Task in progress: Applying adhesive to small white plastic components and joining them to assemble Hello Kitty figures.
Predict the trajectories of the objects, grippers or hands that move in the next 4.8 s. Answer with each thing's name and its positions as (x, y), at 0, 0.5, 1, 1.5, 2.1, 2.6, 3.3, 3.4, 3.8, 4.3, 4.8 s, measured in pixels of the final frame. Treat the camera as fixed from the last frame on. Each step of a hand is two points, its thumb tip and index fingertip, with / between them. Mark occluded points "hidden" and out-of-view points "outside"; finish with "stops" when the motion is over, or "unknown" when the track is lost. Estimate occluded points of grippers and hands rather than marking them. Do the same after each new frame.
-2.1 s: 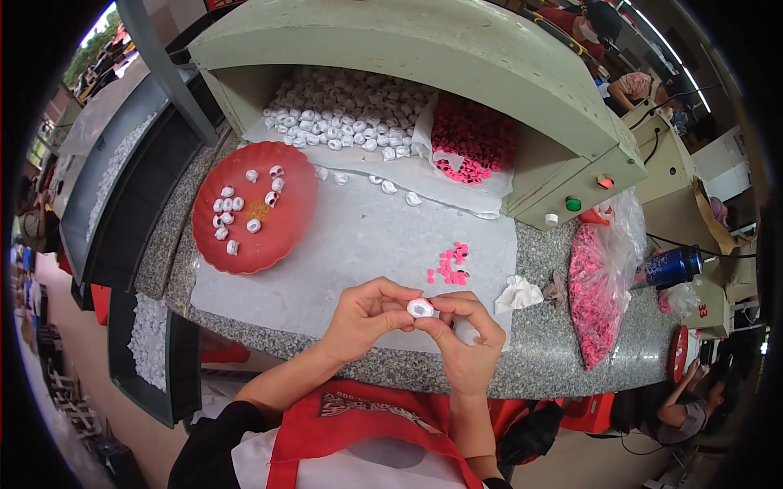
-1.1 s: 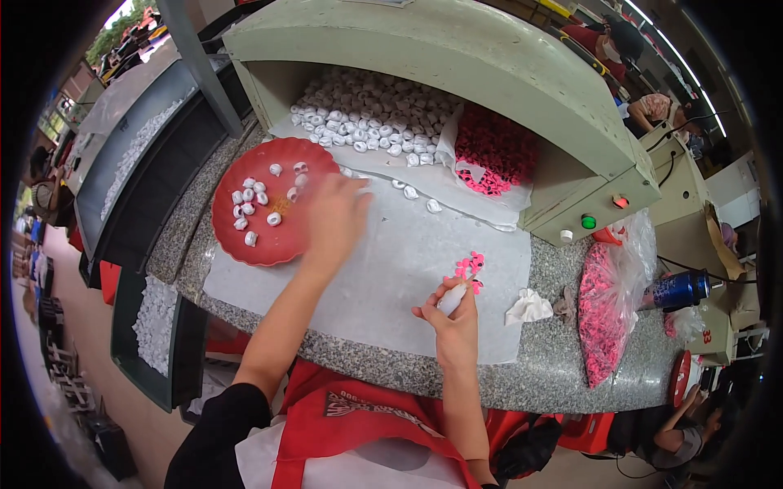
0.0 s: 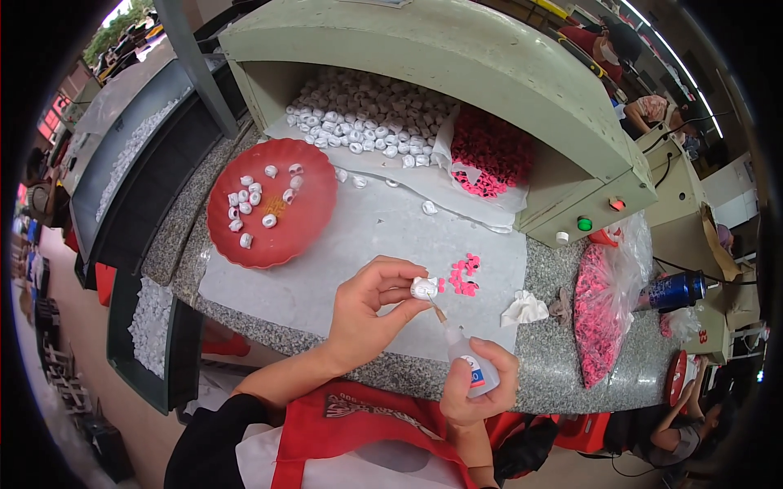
small glue bottle: (471, 364) (470, 366) (469, 369) (471, 373) (474, 370) (507, 319) (490, 293) (496, 317) (478, 327) (470, 335) (472, 334)
white plastic kitty head: (423, 289) (424, 293) (422, 291) (421, 293) (422, 291) (413, 289) (425, 298) (424, 297) (423, 300) (427, 306) (427, 309)
small pink and black insert: hidden hidden hidden hidden hidden hidden hidden (459, 304) (425, 311) (428, 315) (427, 318)
left hand: (423, 301)/(422, 275) (421, 302)/(422, 278) (417, 302)/(418, 280) (416, 306)/(417, 276) (416, 307)/(417, 273) (412, 308)/(413, 276) (421, 315)/(426, 281) (420, 314)/(425, 283) (415, 314)/(423, 289) (418, 317)/(429, 292) (418, 315)/(430, 298)
right hand: (459, 363)/(473, 343) (455, 356)/(475, 342) (453, 359)/(473, 344) (457, 363)/(476, 346) (464, 363)/(476, 346) (499, 323)/(507, 305) (473, 292)/(476, 283) (463, 306)/(465, 297) (436, 314)/(442, 306) (431, 319)/(441, 309) (431, 319)/(442, 312)

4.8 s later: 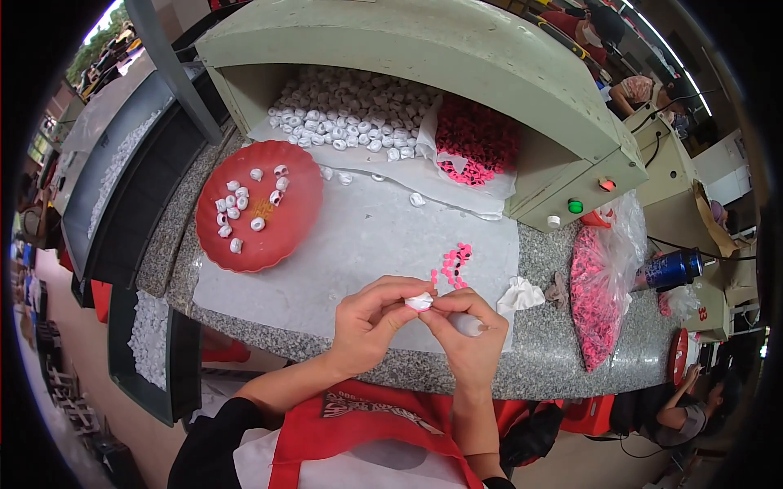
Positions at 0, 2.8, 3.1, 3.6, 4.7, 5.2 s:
small glue bottle: (467, 324) (440, 297) (452, 311) (479, 305) (482, 365) (473, 365)
white plastic kitty head: (416, 199) (416, 199) (414, 223) (410, 268) (437, 283) (430, 282)
left hand: (411, 309)/(422, 291) (278, 213)/(270, 191) (408, 198)/(409, 184) (402, 278)/(405, 251) (429, 299)/(436, 263) (420, 297)/(428, 263)
right hand: (425, 312)/(435, 304) (420, 285)/(430, 278) (438, 306)/(459, 289) (468, 317)/(486, 295) (464, 352)/(487, 334) (455, 353)/(473, 335)

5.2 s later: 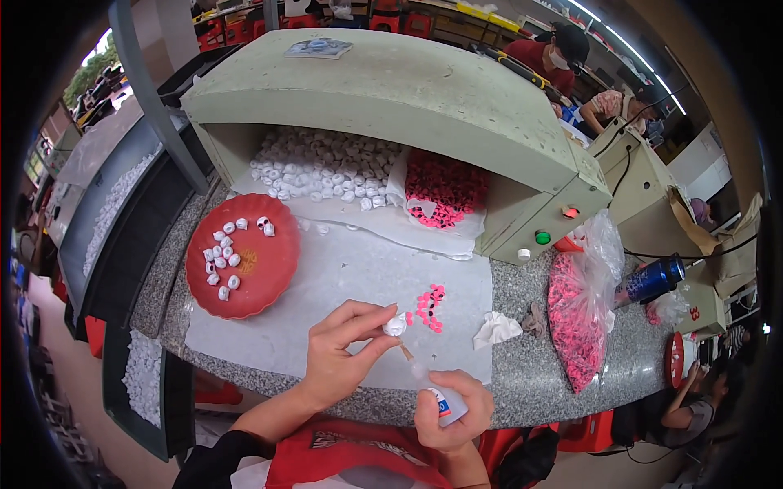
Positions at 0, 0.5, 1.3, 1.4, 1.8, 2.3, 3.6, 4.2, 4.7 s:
small glue bottle: (440, 399) (445, 406) (443, 405) (442, 405) (444, 328) (444, 361) (422, 357) (438, 360) (428, 371)
white plastic kitty head: (395, 325) (391, 329) (389, 332) (389, 332) (358, 318) (375, 332) (394, 332) (422, 341) (405, 350)
left hand: (390, 340)/(394, 308) (385, 345)/(388, 308) (384, 348)/(387, 310) (385, 347)/(389, 310) (360, 332)/(358, 297) (374, 345)/(377, 315) (380, 339)/(384, 313) (398, 332)/(405, 308) (383, 334)/(389, 317)
right hand: (423, 388)/(438, 372) (428, 396)/(447, 379) (428, 395)/(443, 381) (427, 394)/(442, 378) (426, 325)/(427, 316) (404, 349)/(406, 341) (401, 339)/(409, 331) (423, 348)/(430, 346) (404, 360)/(412, 346)

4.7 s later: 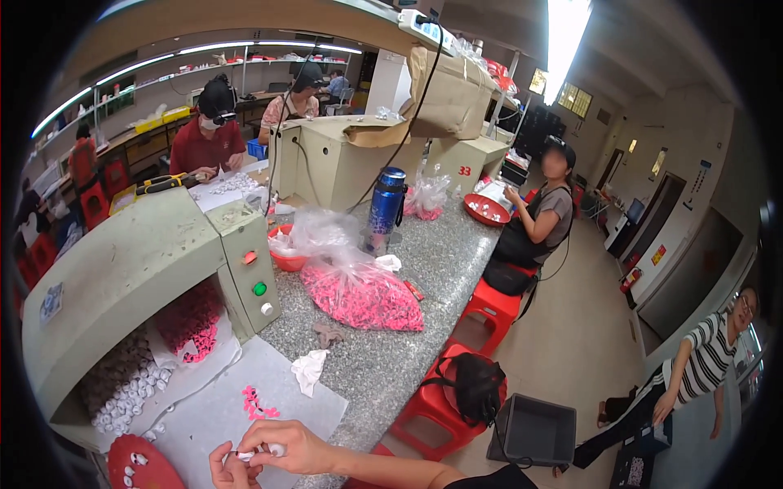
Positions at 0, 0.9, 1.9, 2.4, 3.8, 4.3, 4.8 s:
small glue bottle: (276, 450) (269, 444) (273, 431) (277, 435) (265, 450) (268, 428) (297, 452)
white plastic kitty head: (158, 430) (158, 430) (158, 430) (158, 430) (156, 432) (234, 446) (242, 448)
left hand: (238, 456)/(234, 442) (245, 465)/(236, 458) (253, 463)/(242, 450) (260, 464)/(248, 453) (158, 443)/(142, 437) (216, 448)/(222, 441) (244, 462)/(220, 443)
right hand: (258, 459)/(247, 448) (246, 461)/(241, 453) (259, 451)/(247, 438) (260, 454)/(253, 443) (262, 468)/(247, 447) (268, 438)/(260, 418) (296, 459)/(285, 441)

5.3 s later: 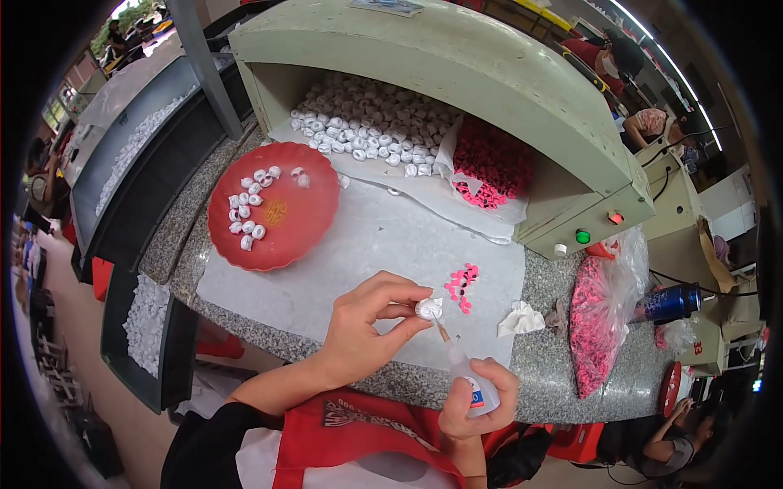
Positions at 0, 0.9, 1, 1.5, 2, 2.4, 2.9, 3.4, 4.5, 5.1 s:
small glue bottle: (472, 386) (468, 386) (469, 386) (471, 392) (470, 391) (502, 321) (460, 301) (477, 339) (464, 344) (461, 349)
white plastic kitty head: (428, 308) (424, 306) (425, 306) (426, 311) (420, 310) (415, 299) (415, 309) (423, 309) (420, 314) (421, 322)
left hand: (420, 322)/(427, 294) (414, 317)/(422, 294) (414, 318)/(422, 294) (415, 326)/(420, 296) (412, 324)/(418, 295) (407, 316)/(410, 286) (406, 325)/(412, 293) (416, 322)/(422, 293) (411, 320)/(424, 297) (411, 331)/(426, 304)
right hand: (457, 376)/(478, 361) (453, 374)/(474, 360) (454, 374)/(474, 360) (456, 381)/(475, 364) (457, 379)/(475, 365) (498, 330)/(502, 314) (452, 298)/(461, 291) (432, 326)/(442, 318) (426, 327)/(434, 313) (426, 336)/(433, 309)

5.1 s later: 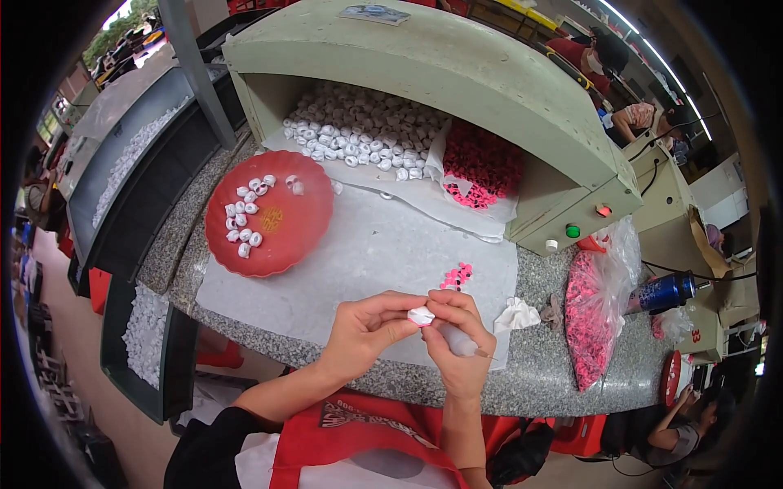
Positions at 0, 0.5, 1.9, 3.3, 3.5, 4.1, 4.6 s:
small glue bottle: (460, 341) (431, 316) (487, 357) (479, 340) (485, 362) (465, 373) (458, 379)
white plastic kitty head: (421, 315) (398, 293) (441, 338) hidden hidden hidden hidden
white plastic kitty head: (385, 196) (385, 196) (385, 196) (418, 282) (422, 290) (418, 300) (418, 303)
left hand: (411, 326)/(424, 299) (389, 298)/(394, 272) (434, 350)/(444, 323) (404, 288)/(418, 267) (412, 302)/(423, 277) (414, 317)/(416, 288) (416, 318)/(418, 289)
right hand: (426, 331)/(432, 304) (409, 308)/(412, 293) (447, 347)/(458, 334) (466, 338)/(482, 317) (475, 358)/(491, 334) (447, 361)/(470, 348) (442, 364)/(464, 351)

